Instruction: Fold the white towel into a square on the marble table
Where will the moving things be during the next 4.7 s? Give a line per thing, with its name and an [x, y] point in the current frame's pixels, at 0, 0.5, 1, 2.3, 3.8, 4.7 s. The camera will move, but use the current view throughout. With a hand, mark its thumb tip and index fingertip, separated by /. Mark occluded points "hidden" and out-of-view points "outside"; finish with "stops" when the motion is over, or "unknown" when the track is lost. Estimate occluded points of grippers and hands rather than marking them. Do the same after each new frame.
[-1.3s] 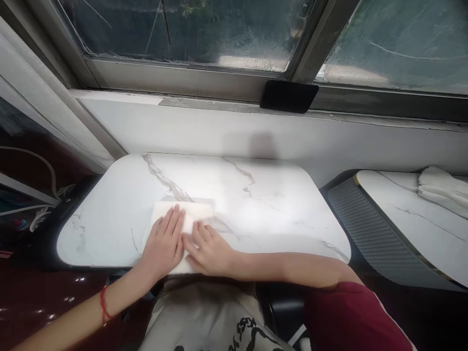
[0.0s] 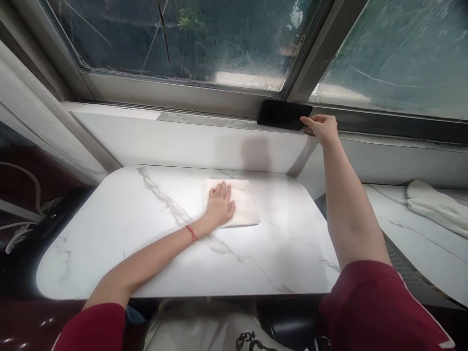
folded white towel: [233, 202] [232, 202] [228, 201] [241, 187] [295, 239] [261, 190]
left hand: [232, 201]/[229, 185] [232, 201]/[229, 185] [229, 202]/[229, 186] [246, 187]/[243, 176] [300, 248]/[299, 225] [263, 193]/[261, 180]
right hand: [301, 118]/[303, 124] [302, 117]/[304, 122] [228, 206]/[221, 194] [247, 188]/[239, 177] [302, 233]/[298, 232] [264, 188]/[258, 183]

